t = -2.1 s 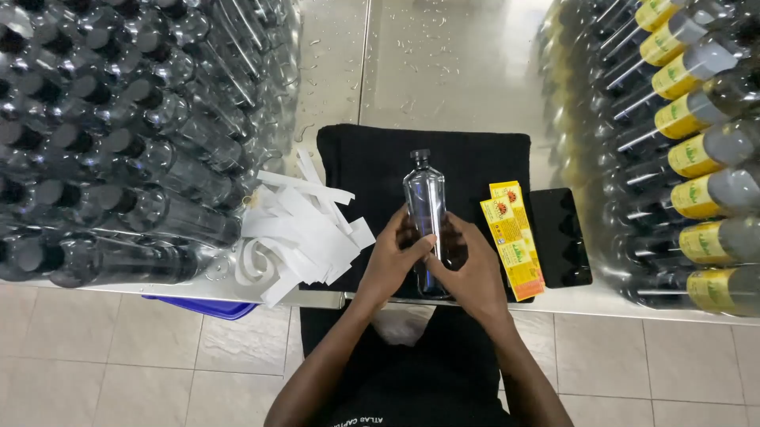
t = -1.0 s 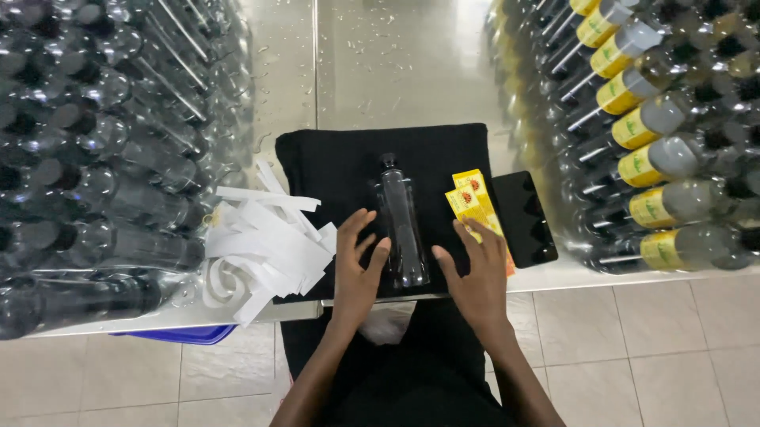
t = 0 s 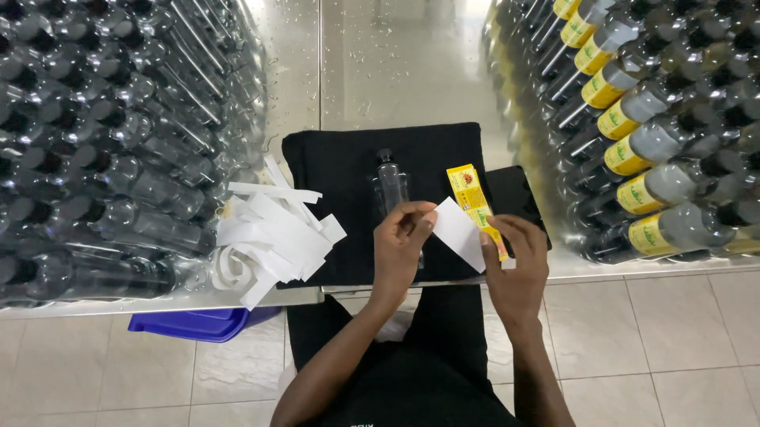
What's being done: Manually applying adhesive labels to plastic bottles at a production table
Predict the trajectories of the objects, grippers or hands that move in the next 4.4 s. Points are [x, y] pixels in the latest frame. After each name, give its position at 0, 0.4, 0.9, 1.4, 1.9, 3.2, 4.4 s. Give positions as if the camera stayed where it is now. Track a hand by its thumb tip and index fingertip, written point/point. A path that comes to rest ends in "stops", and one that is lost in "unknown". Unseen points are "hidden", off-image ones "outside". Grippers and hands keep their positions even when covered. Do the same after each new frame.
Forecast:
yellow adhesive label: [463, 235] [474, 248] [472, 252] [467, 255] [426, 254] [474, 301] [521, 236]
white label backing strip: [463, 235] [472, 247] [467, 252] [465, 257] [426, 253] [457, 293] [257, 211]
left hand: [436, 217]/[435, 210] [449, 237]/[450, 222] [455, 243]/[458, 230] [430, 239]/[443, 226] [418, 237]/[404, 208] [456, 312]/[462, 289] [216, 205]/[191, 196]
right hand: [483, 235]/[489, 220] [453, 246]/[465, 226] [453, 254]/[466, 234] [500, 238]/[497, 240] [530, 247]/[522, 234] [466, 305]/[462, 293] [555, 252]/[558, 237]

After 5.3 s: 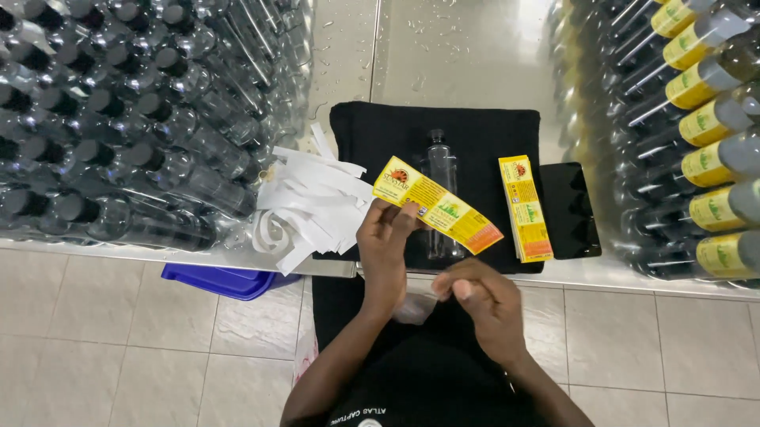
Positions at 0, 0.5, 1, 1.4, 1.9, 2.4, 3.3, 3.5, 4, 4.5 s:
clear plastic bottle with black cap: [442, 190] [442, 190] [442, 190] [442, 190] [442, 190] [442, 190] [442, 183] [456, 179] [535, 211] [532, 238]
yellow adhesive label: [438, 205] [453, 224] [449, 184] [448, 184] [448, 185] [448, 185] [446, 177] [457, 181] [520, 221] [517, 267]
left hand: [416, 207]/[409, 191] [423, 226]/[421, 217] [423, 179]/[412, 167] [423, 178]/[413, 166] [423, 177]/[414, 167] [425, 178]/[415, 167] [433, 170]/[422, 163] [443, 175]/[433, 166] [433, 222]/[390, 189] [500, 263]/[499, 255]
right hand: [457, 280]/[437, 278] [476, 226]/[478, 223] [471, 183]/[478, 179] [472, 184]/[479, 178] [471, 186]/[479, 180] [473, 186]/[481, 180] [463, 180]/[472, 183] [478, 191]/[480, 189] [482, 253]/[489, 216] [455, 265]/[486, 244]

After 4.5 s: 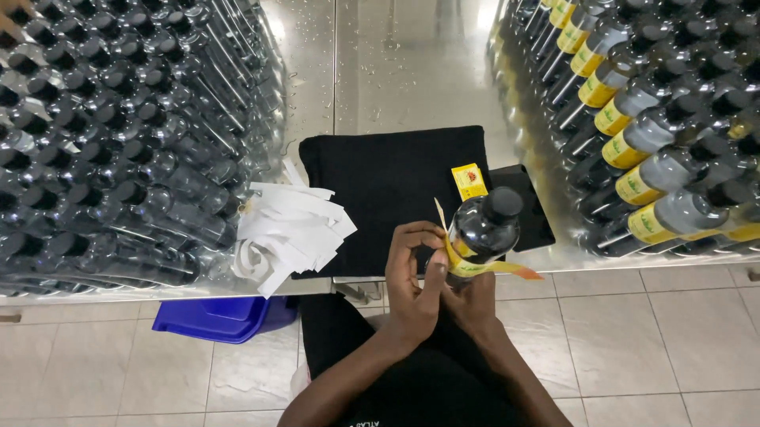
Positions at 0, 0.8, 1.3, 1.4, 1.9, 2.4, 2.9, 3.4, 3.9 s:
clear plastic bottle with black cap: [480, 235] [407, 261] [418, 252] [416, 236] [423, 237] [419, 231] [414, 228] stops
yellow adhesive label: [473, 263] [431, 274] [436, 275] [434, 256] [430, 250] [423, 241] [416, 235] stops
left hand: [441, 252]/[442, 247] [356, 278]/[392, 245] [423, 281]/[374, 206] [439, 258]/[370, 196] [456, 257]/[392, 186] [452, 247]/[414, 197] [447, 238]/[422, 200] [455, 242]/[422, 199] [446, 232]/[420, 204]
right hand: [426, 276]/[452, 252] [413, 288]/[439, 245] [413, 295]/[438, 252] [418, 289]/[426, 260] [430, 294]/[428, 272] [420, 286]/[439, 253] [426, 278]/[445, 239] [425, 284]/[450, 245] [428, 284]/[451, 243]

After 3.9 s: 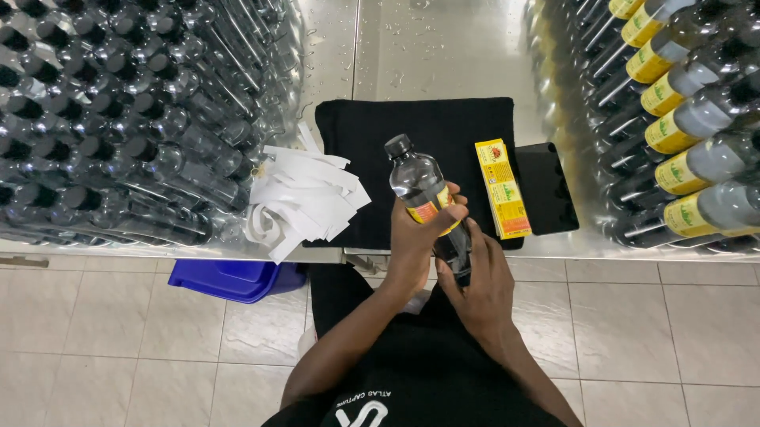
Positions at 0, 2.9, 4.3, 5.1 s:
clear plastic bottle with black cap: [190, 177] [190, 177] [190, 177] [369, 152]
yellow adhesive label: [502, 189] [502, 189] [496, 193] [521, 198]
white label backing strip: hidden hidden [494, 193] [521, 197]
left hand: [467, 209]/[441, 177] [400, 211]/[398, 197] [225, 169]/[153, 175] [375, 157]/[366, 136]

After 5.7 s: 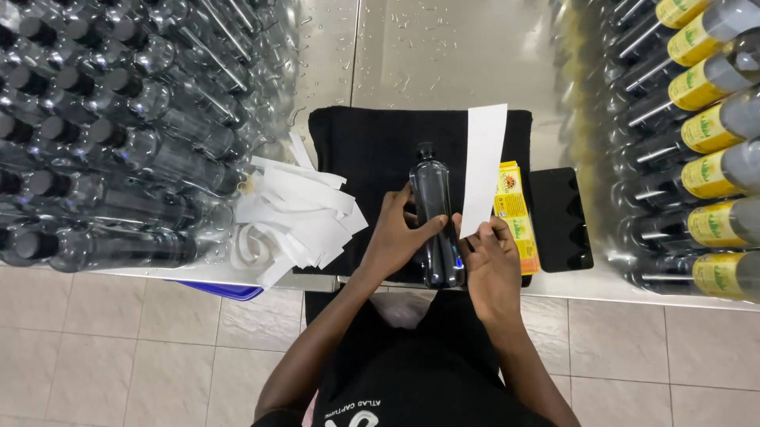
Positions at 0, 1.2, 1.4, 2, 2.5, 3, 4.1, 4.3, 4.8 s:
yellow adhesive label: [482, 170] [454, 231] [469, 237] [494, 272] [499, 287] [451, 263] [493, 289] [489, 297] [496, 335]
white label backing strip: [482, 170] [459, 222] [474, 225] [495, 257] [497, 272] [459, 249] [492, 276] [490, 279] [492, 315]
left hand: [446, 219]/[411, 185] [414, 194]/[413, 177] [439, 214]/[437, 196] [474, 251]/[479, 238] [482, 266]/[494, 251] [421, 230]/[421, 209] [437, 293]/[441, 283] [448, 327]/[463, 317] [484, 368]/[489, 323]
right hand: [487, 225]/[489, 224] [496, 271]/[504, 262] [509, 266]/[521, 254] [474, 265]/[490, 243] [502, 259]/[503, 251] [541, 303]/[543, 299] [556, 283]/[542, 270] [556, 297]/[544, 282] [499, 337]/[496, 322]

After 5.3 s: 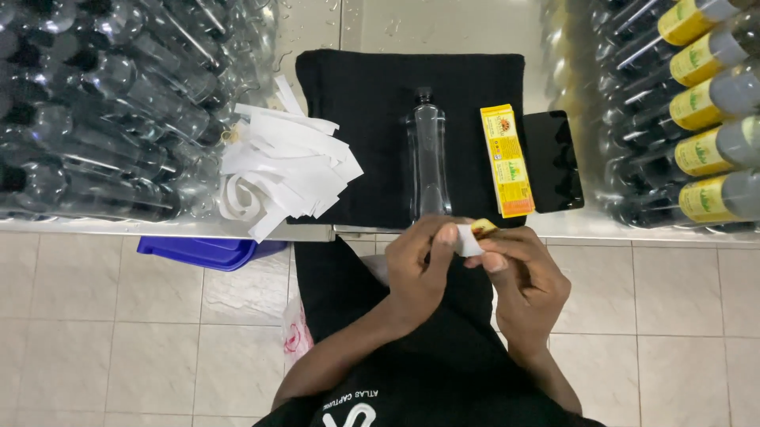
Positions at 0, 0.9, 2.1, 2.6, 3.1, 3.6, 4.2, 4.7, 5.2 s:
yellow adhesive label: [477, 232] [540, 179] [438, 196] [437, 154] [439, 153] [440, 152] stops
white label backing strip: [468, 241] [281, 162] stops
left hand: [449, 232]/[462, 231] [323, 180]/[317, 166] [404, 188]/[405, 186] [402, 145]/[397, 139] [406, 142]/[403, 136] [409, 145]/[404, 138] [408, 143]/[405, 140] [409, 141]/[405, 139] [416, 141]/[405, 137]
right hand: [485, 255]/[484, 244] [578, 200]/[580, 193] [464, 200]/[474, 195] [464, 154]/[470, 148] [464, 154]/[469, 143] [466, 146]/[471, 141] [464, 152]/[474, 145] [464, 150]/[471, 151] [450, 147]/[460, 152]

